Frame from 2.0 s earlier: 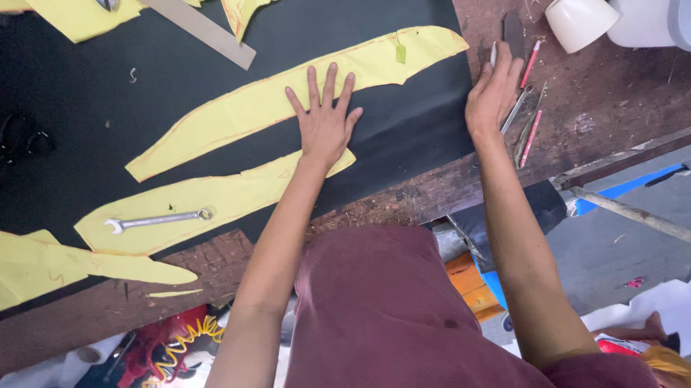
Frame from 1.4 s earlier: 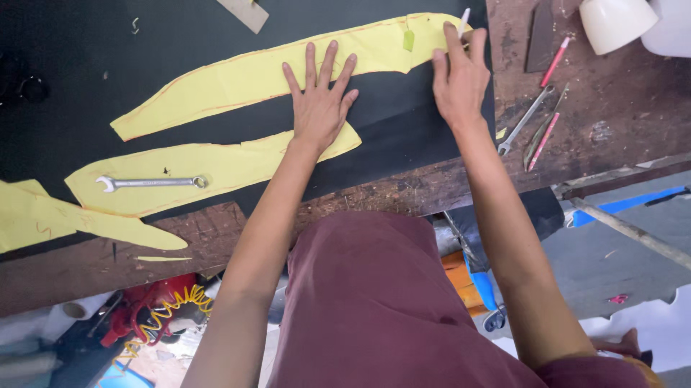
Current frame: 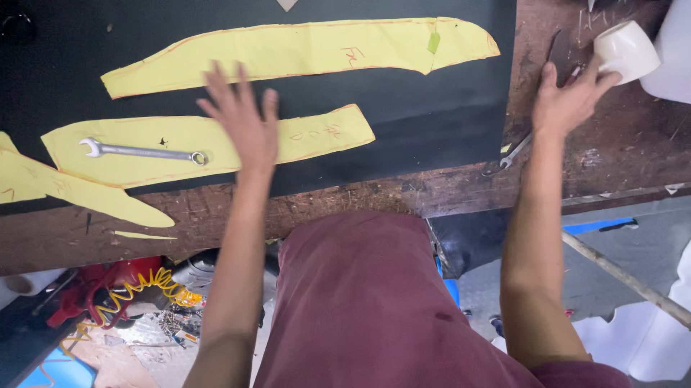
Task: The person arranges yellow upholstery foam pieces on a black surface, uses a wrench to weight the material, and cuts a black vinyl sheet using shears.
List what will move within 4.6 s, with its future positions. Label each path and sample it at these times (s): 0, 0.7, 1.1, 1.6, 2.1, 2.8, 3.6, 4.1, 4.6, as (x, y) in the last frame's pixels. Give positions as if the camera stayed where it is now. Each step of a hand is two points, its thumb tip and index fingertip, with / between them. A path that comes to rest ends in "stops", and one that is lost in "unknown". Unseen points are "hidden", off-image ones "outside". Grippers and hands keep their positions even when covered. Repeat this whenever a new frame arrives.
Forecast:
white chalk stick: hidden hidden outside (507, 73) (408, 76) (274, 80) stops
dark flat weight: (559, 52) (589, 27) (456, 27) (467, 35) stops
cream plastic cup: (626, 52) (669, 38) (674, 37) (674, 37) hidden hidden hidden hidden hidden
long narrow yellow pattern strip: (86, 194) (86, 194) (86, 194) (86, 194) (13, 248) outside outside outside outside
wide rectangular yellow pattern piece: (16, 185) (16, 185) (16, 185) (16, 185) (16, 185) (16, 185) (16, 185) outside hidden
left hand: (272, 91)/(237, 62) (381, 87)/(373, 52) (381, 86)/(372, 51) (316, 91)/(296, 66) (106, 205)/(80, 201) outside (7, 153)/outside outside outside
right hand: (551, 71)/(595, 53) (584, 49)/(609, 34) (468, 39)/(476, 6) (484, 90)/(483, 81) (339, 58)/(331, 34) (27, 226)/outside (54, 194)/(23, 164) (56, 192)/(27, 164) (65, 188)/(56, 177)

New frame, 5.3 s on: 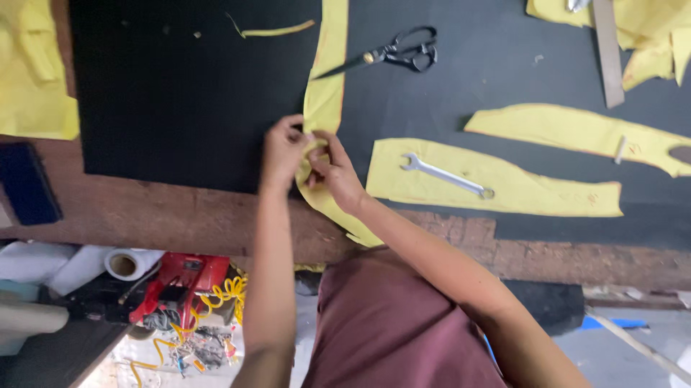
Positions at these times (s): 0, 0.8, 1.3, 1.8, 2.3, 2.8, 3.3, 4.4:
long narrow yellow pattern strip: (322, 113) (258, 105) (259, 75) (260, 64) (267, 63) (262, 61) (244, 65) (256, 58)
black shears: (384, 55) (384, 55) (384, 55) (384, 55) (384, 55) (384, 27) (441, 1) (441, 1)
left hand: (312, 133)/(304, 116) (181, 129)/(210, 94) (157, 69)/(152, 39) (200, 70)/(149, 46) (192, 75)/(142, 47) (268, 82)/(235, 58) (247, 81)/(211, 58) (156, 66)/(104, 46)
right hand: (315, 160)/(315, 137) (370, 103)/(368, 83) (376, 98)/(377, 75) (370, 109)/(368, 78) (411, 107)/(412, 81) (384, 37)/(383, 15) (312, 95)/(300, 66) (403, 96)/(409, 71)

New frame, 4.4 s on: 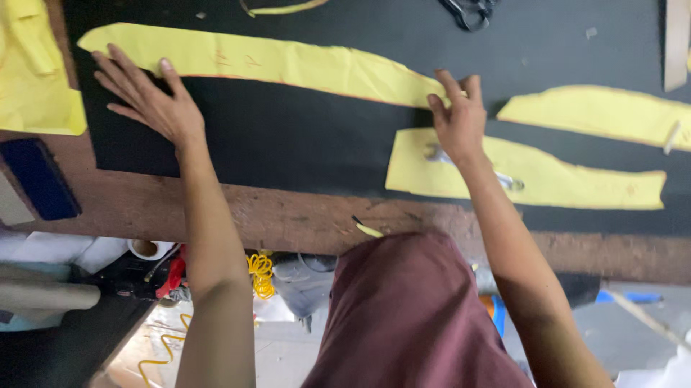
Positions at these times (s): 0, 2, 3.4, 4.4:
long narrow yellow pattern strip: (275, 61) (454, 79) stops
broad pointed yellow pattern piece: hidden hidden (641, 169) (583, 59)
left hand: (170, 69)/(117, 49) outside (632, 107)/(607, 65) outside

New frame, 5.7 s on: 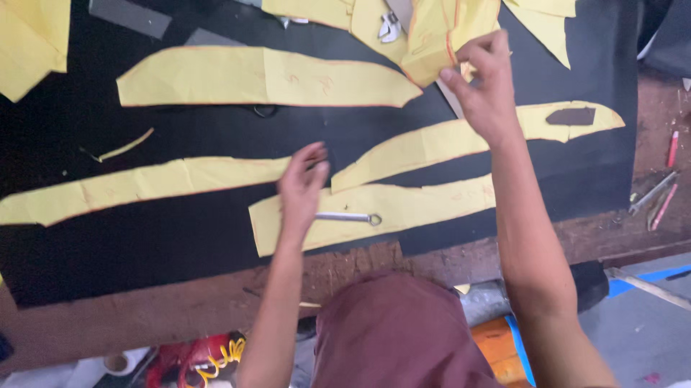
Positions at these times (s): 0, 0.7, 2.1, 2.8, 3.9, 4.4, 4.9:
yellow pattern piece with red inner line: (432, 48) (407, 153) (299, 70) stops
long tapered yellow pattern piece with small hole: hidden hidden outside (553, 8) outside (262, 122) outside
left hand: (319, 164)/(314, 142) (362, 120)/(348, 91) (296, 139)/(265, 124) (495, 62)/(498, 67) outside (301, 170)/(282, 132) outside
right hand: (445, 69)/(456, 60) (471, 211)/(466, 205) outside (564, 10)/(572, 20) (457, 65)/(479, 51) (411, 132)/(422, 89) (282, 281)/(251, 258)

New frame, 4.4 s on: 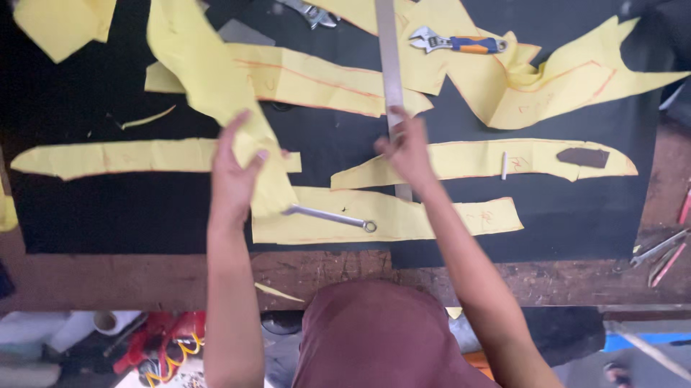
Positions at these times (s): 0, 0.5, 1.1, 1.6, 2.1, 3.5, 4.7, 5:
large silver wrench: (329, 217) (329, 217) (329, 217) (329, 217) (329, 217) (420, 207) (329, 143) (329, 143)
tapered yellow pattern piece with star-shaped hole: (383, 219) (383, 219) (383, 219) (383, 219) (383, 219) (493, 209) (548, 231) (551, 227)
long tapered yellow pattern piece with small hole: (216, 92) outside (65, 249) (47, 226) (55, 241) (326, 236) stops
left hand: (264, 154)/(250, 114) outside outside (148, 216)/(116, 193) (209, 216)/(188, 188) (421, 206)/(421, 191) (490, 226)/(502, 197) (525, 226)/(529, 209)
right hand: (382, 142)/(397, 103) (221, 255)/(196, 227) (174, 200)/(186, 191) (205, 195)/(191, 173) (308, 266)/(308, 253) (615, 219)/(621, 219) (569, 265)/(586, 261) (551, 272)/(562, 264)

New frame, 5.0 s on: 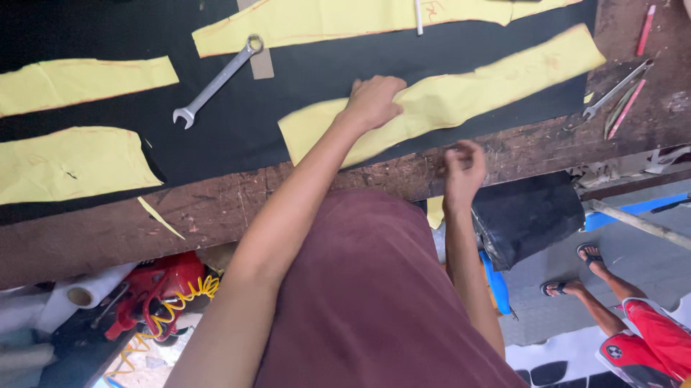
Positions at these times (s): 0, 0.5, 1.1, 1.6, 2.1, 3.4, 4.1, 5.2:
small silver wrench: (618, 89) (618, 89) (618, 89) (618, 89) (618, 89) (628, 97) (524, 68) (494, 67)
tapered yellow pattern piece with star-shaped hole: (437, 102) (339, 123) (390, 89) (402, 79) (415, 79) (434, 91) (411, 93) (400, 84)
left hand: (401, 108)/(402, 86) (265, 61)/(271, 46) (244, 135)/(195, 121) (311, 134)/(306, 105) (305, 137)/(302, 108) (394, 122)/(400, 103) (350, 127)/(357, 103) (260, 130)/(252, 108)
right hand: (446, 154)/(459, 142) (397, 166)/(388, 155) (504, 64)/(510, 27) (469, 82)/(501, 51) (514, 82)/(550, 47) (618, 104)/(629, 98) (552, 76)/(556, 57) outside

